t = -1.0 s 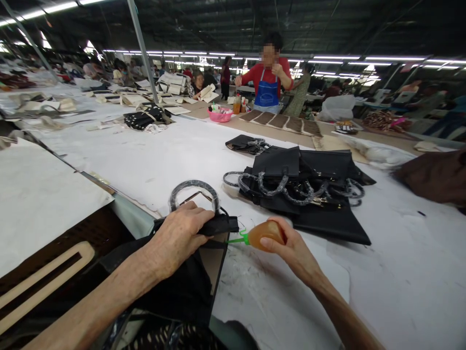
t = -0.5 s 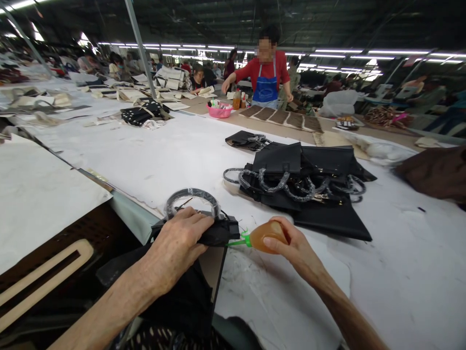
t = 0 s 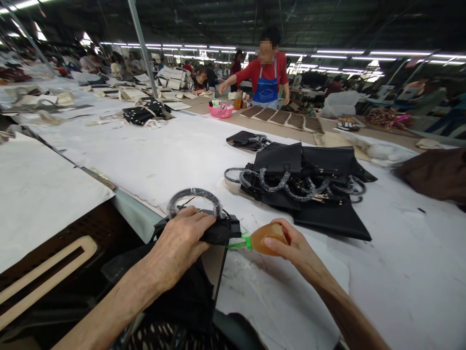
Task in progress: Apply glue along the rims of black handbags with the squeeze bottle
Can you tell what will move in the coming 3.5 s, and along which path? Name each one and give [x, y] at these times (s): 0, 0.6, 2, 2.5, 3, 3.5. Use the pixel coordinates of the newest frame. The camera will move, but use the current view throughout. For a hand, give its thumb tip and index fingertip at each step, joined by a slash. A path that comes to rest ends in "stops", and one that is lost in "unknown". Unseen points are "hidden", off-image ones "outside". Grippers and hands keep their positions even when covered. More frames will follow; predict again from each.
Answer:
glue squeeze bottle with green nozzle: [267, 240] [270, 239] [270, 266] [275, 281] [281, 287] [283, 288]
black handbag with wrapped handles: [186, 264] [186, 267] [181, 272] stops
right hand: [267, 239]/[270, 231] [270, 234]/[271, 230] [272, 266]/[268, 249] [280, 281]/[272, 262] [285, 282]/[277, 268] [285, 280]/[278, 271]

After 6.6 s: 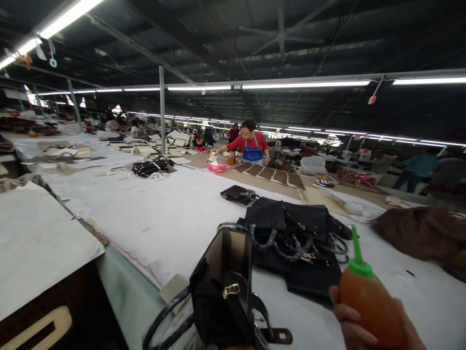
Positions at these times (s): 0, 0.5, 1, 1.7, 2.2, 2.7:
glue squeeze bottle with green nozzle: hidden [258, 219] [264, 221] [289, 223] [292, 250] [299, 258]
black handbag with wrapped handles: hidden [217, 294] [214, 291] [239, 299] [236, 309] [236, 308]

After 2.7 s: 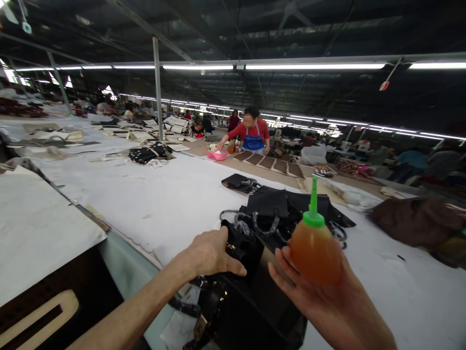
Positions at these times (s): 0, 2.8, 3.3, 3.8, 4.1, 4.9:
glue squeeze bottle with green nozzle: [315, 249] hidden hidden [314, 283] [288, 276] [250, 286]
black handbag with wrapped handles: [248, 297] [254, 268] [250, 276] [169, 308] [126, 347] outside
left hand: [244, 272]/[229, 246] [255, 250]/[261, 245] [262, 234]/[258, 241] [214, 250]/[203, 247] [186, 277]/[176, 274] [161, 303]/[156, 298]

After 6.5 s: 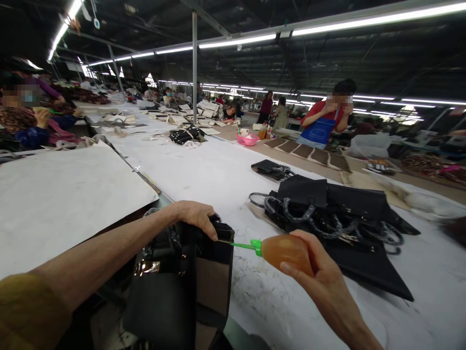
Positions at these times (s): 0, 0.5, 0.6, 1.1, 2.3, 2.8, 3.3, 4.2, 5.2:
glue squeeze bottle with green nozzle: [284, 254] [278, 261] [280, 258] [282, 254] [278, 276] [277, 278] [283, 247] [274, 244] [275, 257]
black handbag with wrapped handles: [181, 280] [185, 277] [186, 278] [185, 278] [192, 262] [195, 256] [204, 216] [199, 234] [198, 242]
left hand: [216, 242]/[210, 238] [216, 238]/[211, 235] [216, 239]/[211, 235] [215, 239]/[210, 235] [219, 231]/[214, 227] [221, 225]/[216, 222] [230, 205]/[229, 205] [230, 227]/[231, 220] [230, 237]/[233, 230]
right hand: [283, 258]/[290, 237] [278, 265]/[284, 242] [278, 263]/[285, 240] [280, 261]/[288, 239] [276, 282]/[280, 257] [275, 283]/[280, 259] [284, 248]/[291, 235] [272, 245]/[280, 234] [275, 257]/[278, 247]

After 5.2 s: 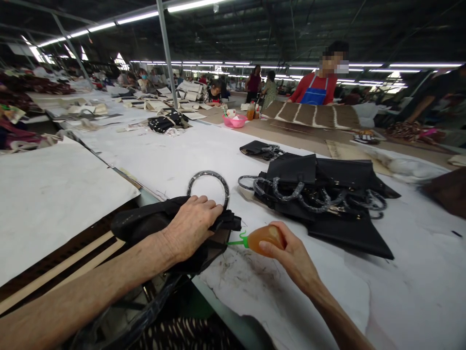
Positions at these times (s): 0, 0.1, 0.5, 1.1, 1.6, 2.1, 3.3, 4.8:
glue squeeze bottle with green nozzle: [264, 240] [263, 241] [264, 246] [264, 250] [265, 250] [264, 254] [261, 275] [261, 264]
black handbag with wrapped handles: [177, 238] [177, 242] [174, 246] [172, 251] stops
left hand: [214, 227]/[217, 219] [213, 232]/[218, 222] [209, 238]/[216, 226] [205, 243]/[218, 231] [204, 244]/[217, 231] [205, 244]/[218, 230] [211, 242]/[217, 232] [209, 240]/[216, 229]
right hand: [263, 241]/[267, 229] [264, 242]/[267, 230] [265, 243]/[268, 234] [265, 243]/[267, 241] [265, 247]/[267, 242] [264, 249]/[266, 244] [263, 267]/[261, 261] [258, 265]/[270, 249]

